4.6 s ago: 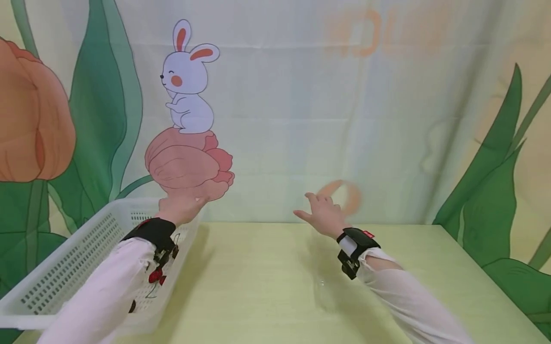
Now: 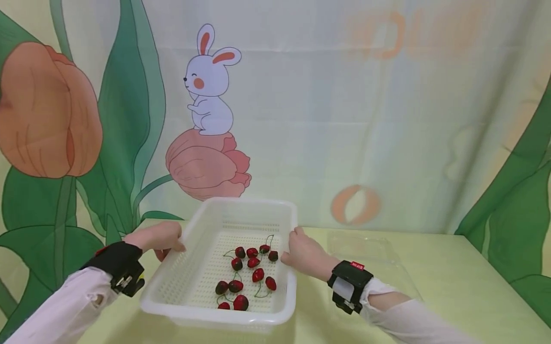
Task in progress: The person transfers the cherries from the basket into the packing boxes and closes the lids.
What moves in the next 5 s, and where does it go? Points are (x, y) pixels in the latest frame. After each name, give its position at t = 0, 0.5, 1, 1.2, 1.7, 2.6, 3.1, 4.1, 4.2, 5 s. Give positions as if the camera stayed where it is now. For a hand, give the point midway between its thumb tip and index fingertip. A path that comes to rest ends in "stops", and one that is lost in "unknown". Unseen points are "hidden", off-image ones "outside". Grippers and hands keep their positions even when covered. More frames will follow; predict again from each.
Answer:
white plastic basket: (231, 259) (250, 261) (260, 262) (260, 261) (261, 261) (259, 261) (259, 261) (274, 262) stops
clear plastic clamshell box: (372, 263) (372, 263) (372, 263) (372, 263) (370, 270) (381, 272) stops
left hand: (189, 242) (206, 243) (213, 243) (213, 243) (216, 240) (216, 240) (217, 239) (227, 240) (227, 240) (231, 229)
right hand: (282, 239) (299, 239) (307, 235) (322, 229) (370, 243) (384, 252) (372, 234) (321, 242) stops

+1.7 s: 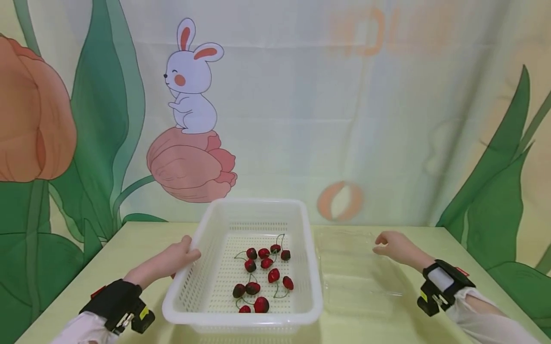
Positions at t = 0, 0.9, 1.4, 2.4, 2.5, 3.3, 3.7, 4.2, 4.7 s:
white plastic basket: (249, 261) (248, 261) (248, 261) (263, 261) stops
left hand: (202, 241) (202, 241) (203, 241) (214, 241) (214, 240) (218, 230) stops
right hand: (356, 238) (370, 247) (358, 230) (309, 239) (309, 239) (309, 239) (309, 239) (311, 237) (293, 211)

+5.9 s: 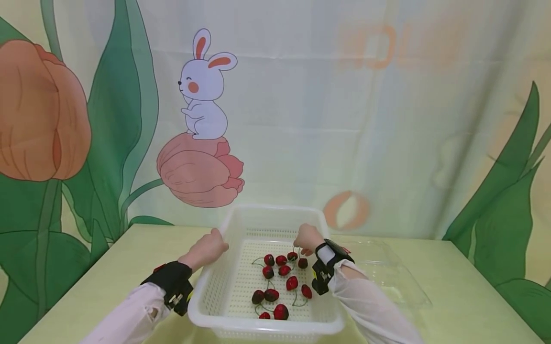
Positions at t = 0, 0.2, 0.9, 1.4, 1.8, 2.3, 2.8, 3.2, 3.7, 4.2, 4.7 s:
pair of red cherries: (297, 259) (297, 259) (297, 259) (296, 261) (292, 255) (294, 247) (291, 242) (293, 234) (299, 229) (312, 226) (330, 228)
right hand: (288, 236) (288, 235) (286, 238) (285, 238) (288, 232) (288, 225) (284, 220) (286, 214) (294, 209) (305, 207) (321, 209)

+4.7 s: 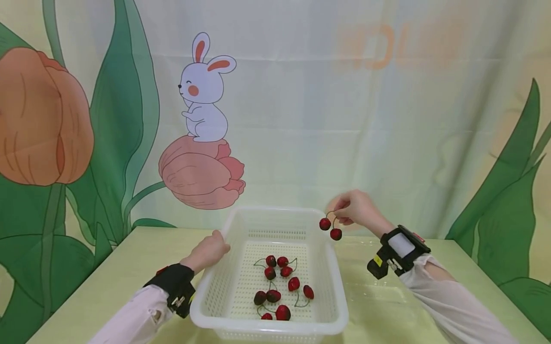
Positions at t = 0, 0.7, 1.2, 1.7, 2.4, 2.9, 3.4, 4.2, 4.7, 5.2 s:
pair of red cherries: (331, 228) (349, 238) (355, 254) (356, 266) (354, 276) (353, 279) (354, 282) stops
right hand: (322, 210) (339, 217) (342, 230) (341, 240) (339, 250) (338, 254) (337, 257) (337, 255) (335, 248) (331, 239)

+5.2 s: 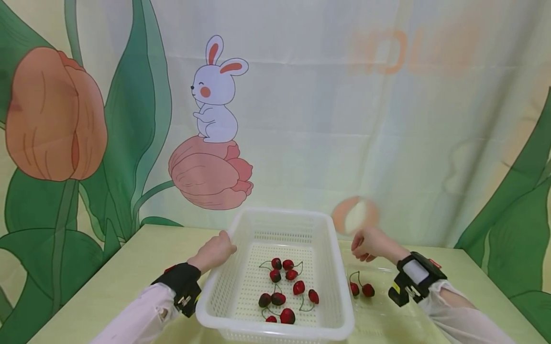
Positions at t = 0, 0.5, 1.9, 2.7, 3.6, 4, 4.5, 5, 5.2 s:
right hand: (338, 243) (330, 234) (295, 230) (291, 241) (288, 250) stops

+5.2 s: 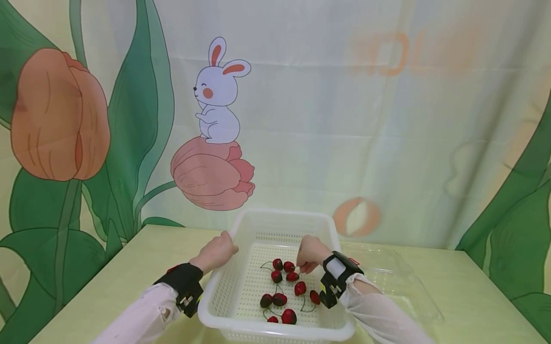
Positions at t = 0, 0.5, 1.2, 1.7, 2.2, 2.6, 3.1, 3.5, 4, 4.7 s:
pair of red cherries: (291, 271) (291, 270) (286, 262) (287, 257) (296, 252) (300, 249) (305, 243) (315, 238) (323, 235) (333, 232)
right hand: (290, 254) (289, 251) (284, 245) (286, 240) (293, 237) (298, 234) (304, 229) (313, 225) (322, 222) (332, 221)

